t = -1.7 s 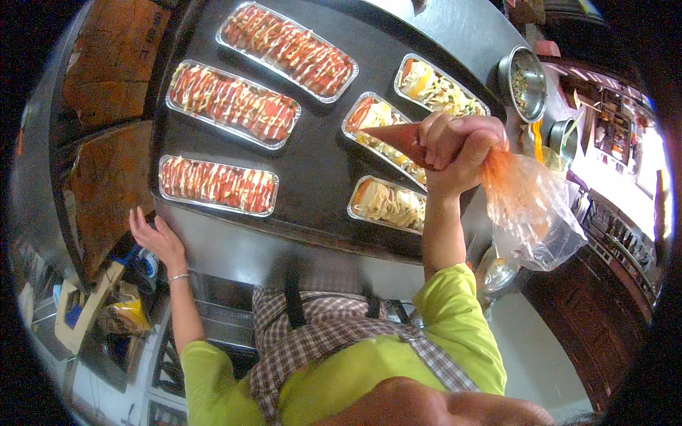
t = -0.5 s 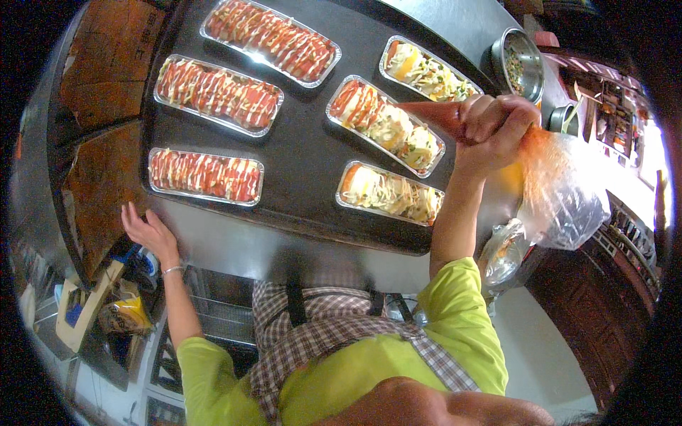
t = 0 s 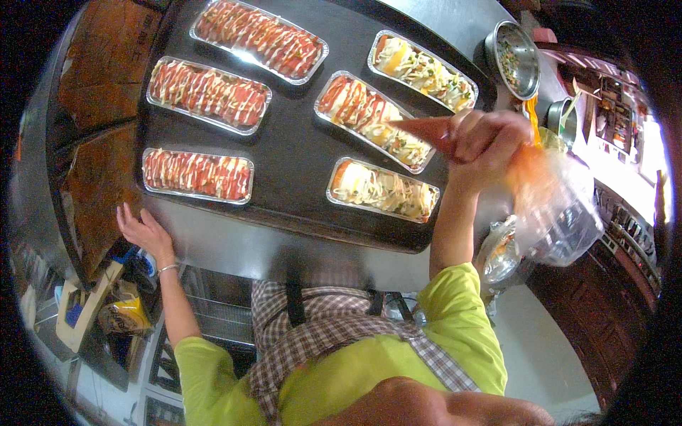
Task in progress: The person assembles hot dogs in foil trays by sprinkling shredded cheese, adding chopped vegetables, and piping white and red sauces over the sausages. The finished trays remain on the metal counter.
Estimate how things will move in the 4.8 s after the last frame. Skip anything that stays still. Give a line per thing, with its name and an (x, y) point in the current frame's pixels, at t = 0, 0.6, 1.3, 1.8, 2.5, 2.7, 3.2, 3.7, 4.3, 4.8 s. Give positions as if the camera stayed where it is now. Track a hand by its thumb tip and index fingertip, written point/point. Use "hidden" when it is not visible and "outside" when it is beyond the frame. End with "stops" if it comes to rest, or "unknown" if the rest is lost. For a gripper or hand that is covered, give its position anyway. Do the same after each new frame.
clear piping bag of red sauce: (519, 165) (539, 164) (542, 180) (536, 205) (537, 214) (544, 208) (534, 202) (453, 237) (481, 222) (463, 263)
right hand: (527, 133)/(492, 120) (546, 135)/(514, 126) (546, 149)/(521, 135) (543, 179)/(517, 162) (543, 189)/(522, 175) (551, 185)/(531, 172) (544, 185)/(527, 175) (441, 216)/(419, 192) (489, 184)/(457, 174) (458, 246)/(429, 225)

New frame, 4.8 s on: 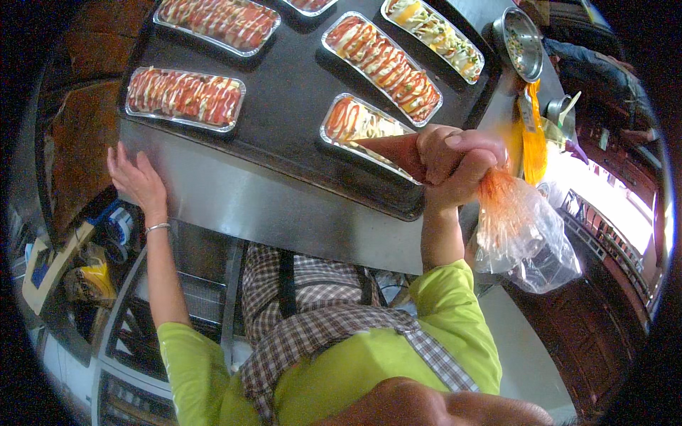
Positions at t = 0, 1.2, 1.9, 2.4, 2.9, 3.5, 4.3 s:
clear piping bag of red sauce: (493, 189) (528, 176) (534, 189) (519, 218) (539, 201) (531, 226) (533, 153)
left hand: (140, 152)/(120, 142) (140, 150)/(118, 141) (138, 149)/(118, 142) (137, 152)/(118, 144) (133, 153)/(113, 148) (191, 215)/(159, 203) (579, 144)/(562, 141)
right hand: (489, 161)/(450, 143) (529, 140)/(498, 130) (536, 157)/(509, 146) (523, 185)/(502, 177) (539, 170)/(516, 170) (532, 196)/(515, 189) (474, 171)/(509, 129)

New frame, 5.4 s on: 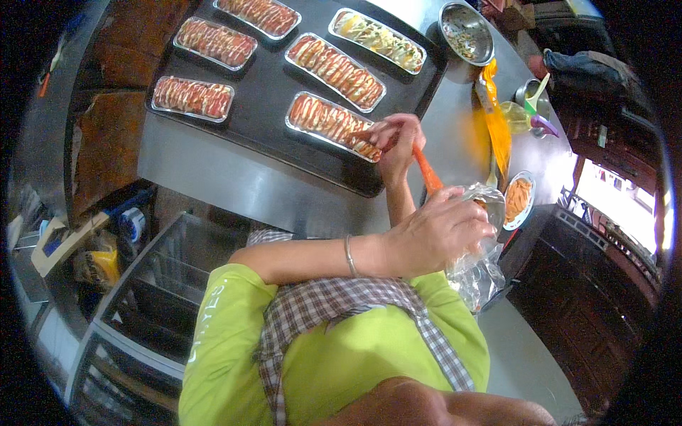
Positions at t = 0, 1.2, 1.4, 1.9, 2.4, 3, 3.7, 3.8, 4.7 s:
clear piping bag of red sauce: (432, 183) (422, 29) (411, 18) (414, 16) (432, 15) (444, 34) (460, 47) (464, 46) (481, 65)
left hand: (473, 252)/(491, 231) (435, 93)/(443, 51) (425, 81)/(430, 38) (433, 82)/(442, 43) (446, 82)/(457, 42) (466, 109)/(482, 70) (488, 134)/(501, 83) (489, 135)/(502, 84) (499, 147)/(515, 113)
right hand: (415, 120)/(391, 120) outside outside outside outside outside/(404, 4) (443, 3)/(420, 13) (448, 2)/(425, 11) (454, 21)/(434, 33)

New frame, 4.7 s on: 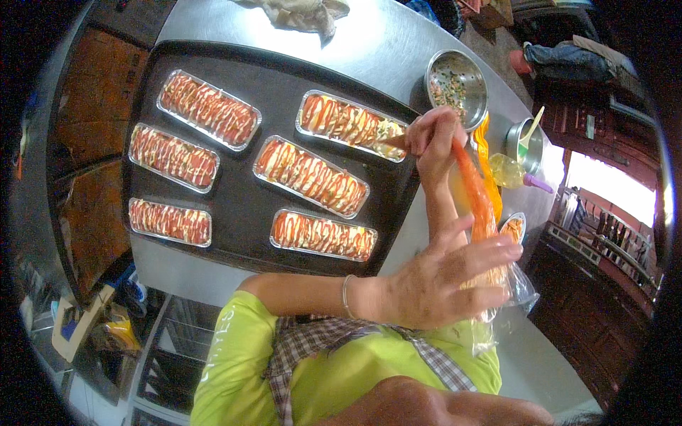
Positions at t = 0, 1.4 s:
clear piping bag of red sauce: (480, 202) (497, 217)
left hand: (479, 309)/(499, 294) (482, 309)/(512, 288)
right hand: (450, 114)/(424, 126) (486, 128)/(459, 133)

